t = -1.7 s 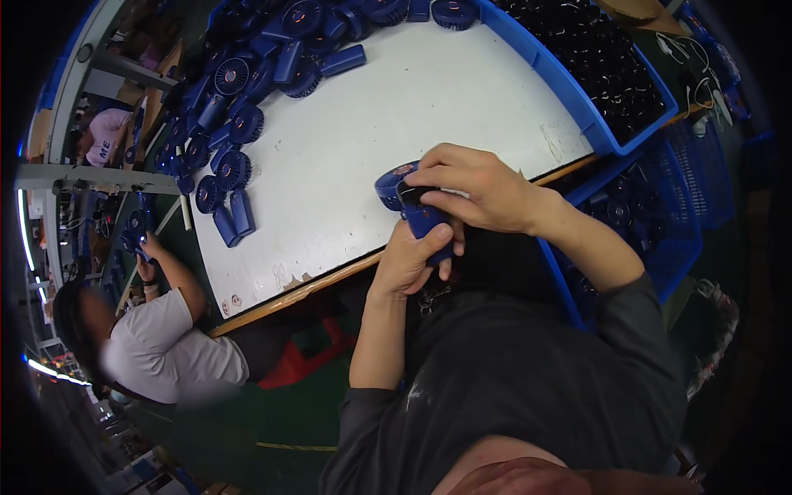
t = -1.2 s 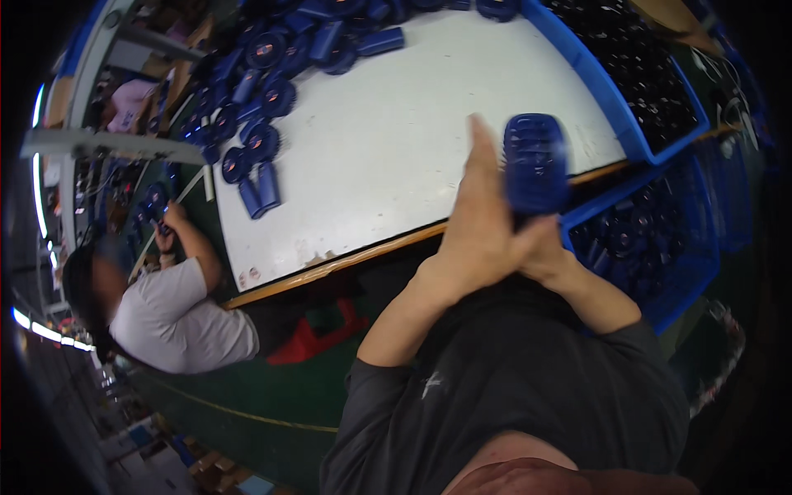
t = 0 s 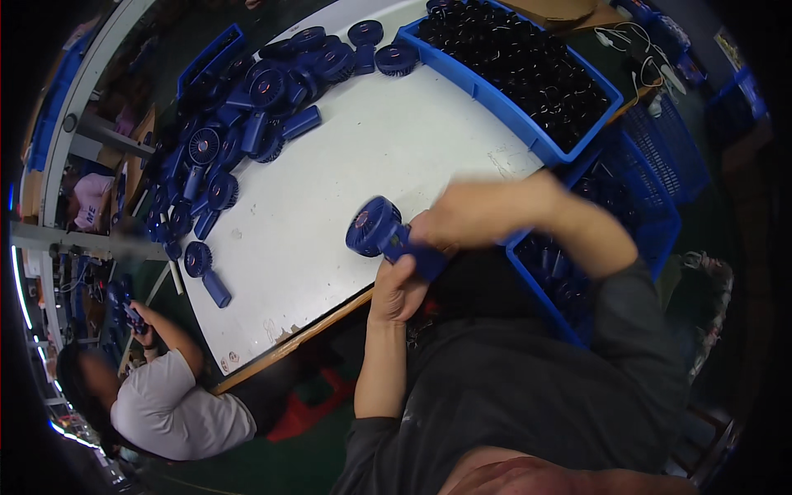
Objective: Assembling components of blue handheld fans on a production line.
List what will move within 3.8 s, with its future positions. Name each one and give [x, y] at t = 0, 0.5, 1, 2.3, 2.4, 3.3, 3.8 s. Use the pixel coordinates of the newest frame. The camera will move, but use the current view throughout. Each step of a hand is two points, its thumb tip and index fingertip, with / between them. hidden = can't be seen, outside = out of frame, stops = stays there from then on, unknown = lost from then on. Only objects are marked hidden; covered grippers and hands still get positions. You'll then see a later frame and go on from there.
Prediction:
blue handheld fan: [391, 238] [355, 251] [358, 248] [371, 254] [368, 254] hidden hidden
blue handheld fan: [204, 270] [204, 270] [204, 270] [204, 270] [204, 270] [235, 269] [385, 237]
left hand: [402, 255]/[424, 219] [399, 264]/[394, 245] [404, 256]/[399, 240] [354, 246]/[402, 232] [366, 246]/[399, 231] [266, 262]/[256, 262] [381, 254]/[416, 219]
right hand: [425, 214]/[430, 199] [505, 62]/[499, 57] [510, 51]/[507, 40] [394, 269]/[368, 240] [401, 283]/[376, 238] [509, 250]/[509, 229] [409, 270]/[411, 247]

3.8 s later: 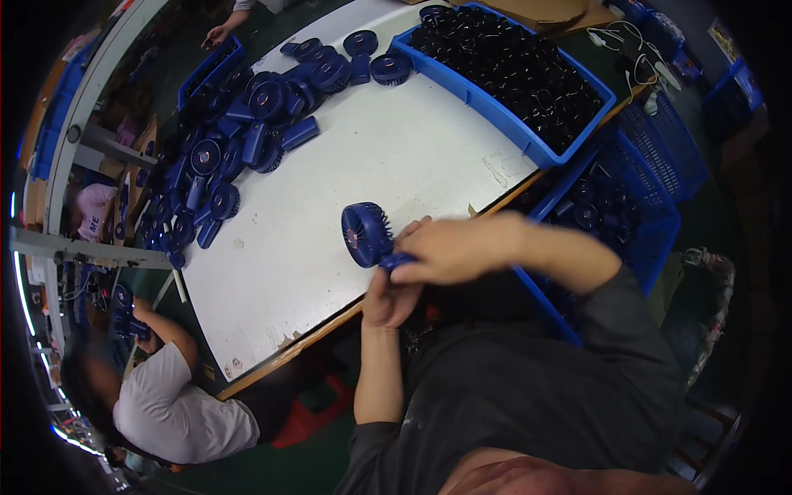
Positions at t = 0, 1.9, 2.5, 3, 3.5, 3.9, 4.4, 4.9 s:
blue handheld fan: [377, 244] [354, 256] [490, 240] [582, 246] hidden hidden hidden hidden
blue handheld fan: [219, 210] [219, 210] [219, 210] [231, 221] [389, 260] [382, 236] [345, 252] [347, 235]
left hand: [377, 261]/[411, 226] [356, 252]/[386, 229] [379, 212]/[340, 168] [241, 234]/[225, 233] [357, 246]/[384, 236] [417, 265]/[419, 234] [403, 273]/[393, 253] [404, 239]/[393, 229]
right hand: [405, 276]/[408, 253] [396, 284]/[367, 246] [493, 275]/[491, 259] [586, 258]/[596, 245] [414, 307]/[411, 277] [466, 101]/[476, 97] [503, 52]/[505, 45] [449, 140]/[439, 135]

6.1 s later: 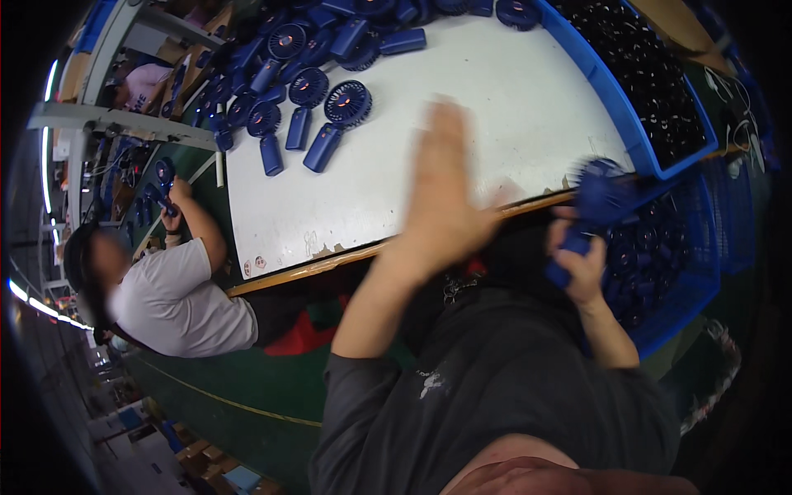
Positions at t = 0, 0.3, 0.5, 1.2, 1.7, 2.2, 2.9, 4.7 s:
blue handheld fan: [592, 213] [641, 253] hidden hidden hidden hidden hidden hidden
blue handheld fan: [340, 118] [338, 115] [364, 136] [489, 163] [455, 165] [452, 197] [642, 223] hidden
blue handheld fan: [304, 101] [304, 101] [304, 101] [304, 101] [304, 101] [304, 101] [294, 103] [438, 166]
small black clip: hidden hidden hidden hidden [509, 159] [449, 190] hidden hidden
left hand: [482, 178]/[433, 111] [344, 137]/[314, 115] [389, 156]/[368, 139] [505, 213]/[506, 180] [492, 180]/[482, 156] [451, 204]/[487, 203] [337, 112]/[295, 101] [484, 183]/[478, 164]
right hand: [562, 250]/[565, 211] [631, 264]/[647, 256] [610, 253]/[619, 239] [592, 68]/[587, 54] [530, 152]/[512, 133] [474, 200]/[458, 179] [610, 240]/[622, 221] [501, 202]/[489, 178]

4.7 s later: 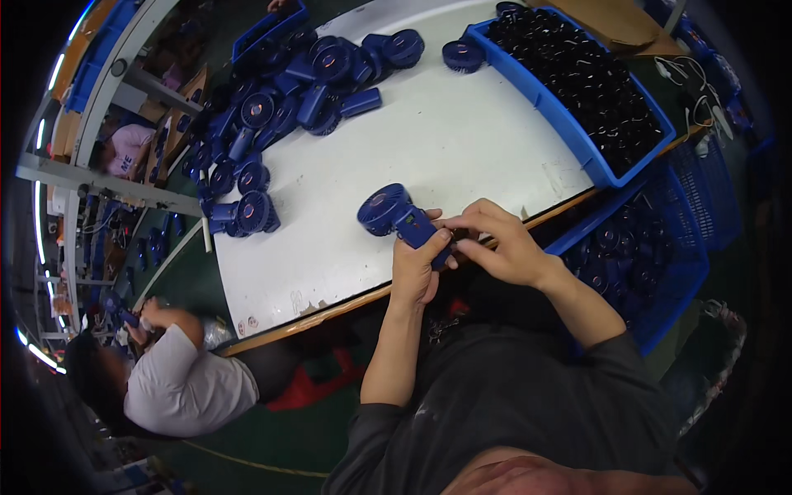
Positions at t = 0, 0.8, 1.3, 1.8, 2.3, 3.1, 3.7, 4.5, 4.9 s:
blue handheld fan: [400, 220] [407, 230] [612, 252] hidden hidden hidden hidden hidden hidden
blue handheld fan: [250, 213] [250, 213] [250, 215] [396, 256] [440, 242] [407, 221] [425, 242] [607, 259] hidden
blue handheld fan: [252, 182] [252, 182] [252, 182] [252, 182] [252, 182] [252, 182] [252, 182] [251, 188] [387, 237]
small black clip: hidden hidden hidden hidden hidden [461, 221] [414, 247] hidden hidden
left hand: [446, 229]/[439, 212] [432, 240]/[451, 229] [270, 218]/[233, 202] [355, 236]/[384, 216] [426, 257]/[470, 232] [449, 232]/[440, 213] [400, 242]/[446, 231] [274, 200]/[244, 203] [415, 247]/[395, 225]
right hand: [462, 244]/[448, 224] [443, 272]/[435, 224] [608, 266]/[620, 254] [497, 274]/[506, 224] [458, 284]/[464, 260] [477, 216]/[461, 198] [431, 260]/[412, 235] [601, 269]/[614, 256] [483, 286]/[479, 254]

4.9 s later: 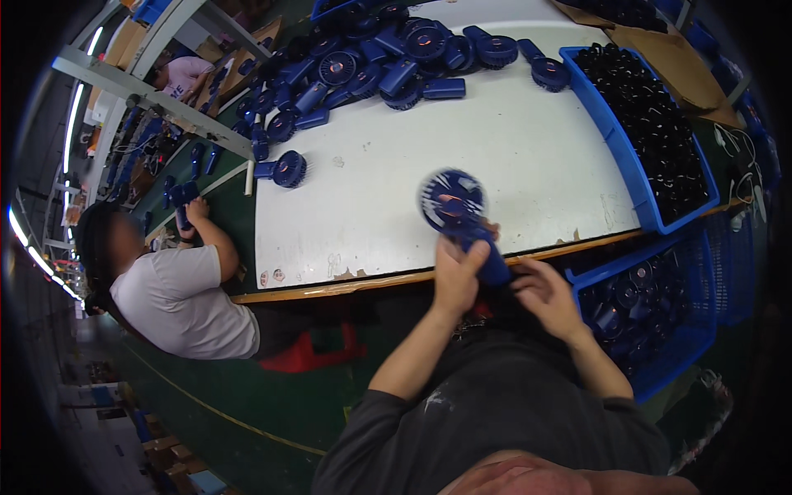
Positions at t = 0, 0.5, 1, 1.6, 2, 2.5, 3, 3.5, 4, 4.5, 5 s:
blue handheld fan: [462, 219] [498, 224] [463, 224] [452, 228] [456, 228] [457, 228] [463, 222] [460, 233] [472, 238] [629, 285] hidden
blue handheld fan: [283, 170] [283, 170] [283, 170] [283, 170] [283, 170] [283, 170] [283, 170] [283, 170] [283, 170] [282, 170] [429, 220]
small black clip: hidden hidden hidden hidden hidden hidden [573, 149] [506, 250] hidden hidden hidden
left hand: [477, 238]/[459, 212] [501, 244]/[530, 224] [491, 264]/[489, 245] [483, 256]/[481, 242] [492, 253]/[488, 239] [497, 251]/[494, 239] [504, 236]/[503, 220] [500, 250]/[501, 238] [469, 233]/[502, 230] [313, 162]/[271, 158] [369, 206]/[409, 194]
right hand: [524, 292]/[526, 262] [527, 239]/[529, 223] [623, 118]/[621, 114] [633, 113]/[631, 98] [634, 103]/[631, 98] [629, 112]/[628, 111] [588, 157]/[585, 151] [517, 255]/[509, 237] [487, 277]/[483, 231] [608, 302]/[618, 288] [554, 288]/[581, 245]

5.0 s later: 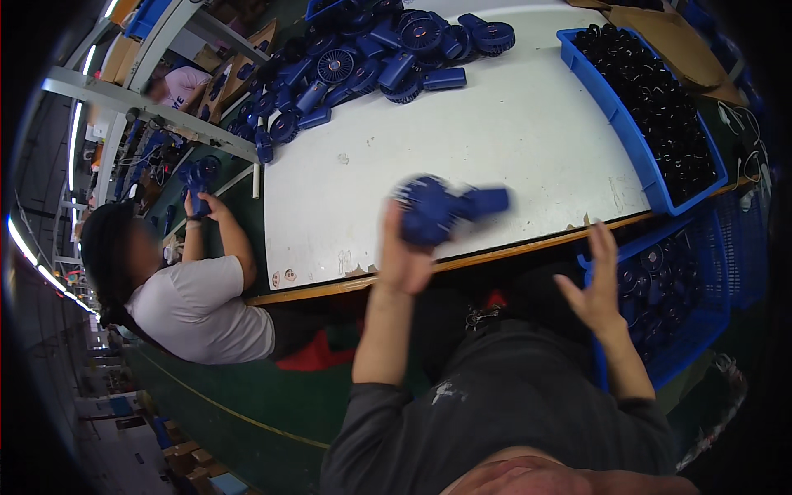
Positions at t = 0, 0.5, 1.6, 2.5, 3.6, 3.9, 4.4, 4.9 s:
blue handheld fan: [442, 208] [498, 249] [451, 214] [484, 217] hidden hidden hidden hidden
cardboard tray of blue fans: hidden hidden hidden hidden [638, 3] [638, 3] [636, 26] [630, 25]
small black clip: hidden hidden [515, 226] [499, 221] hidden hidden hidden hidden
left hand: [381, 197]/[421, 183] [460, 221]/[525, 218] [504, 230]/[496, 212] [462, 222]/[504, 217] [526, 25]/[518, 19] outside outside outside
right hand: [569, 275]/[595, 231] [509, 297]/[516, 274] [522, 240]/[521, 229] [496, 255]/[485, 221] [723, 231]/[722, 228] [698, 76]/[698, 89] [666, 60]/[661, 68] [666, 56]/[663, 61]

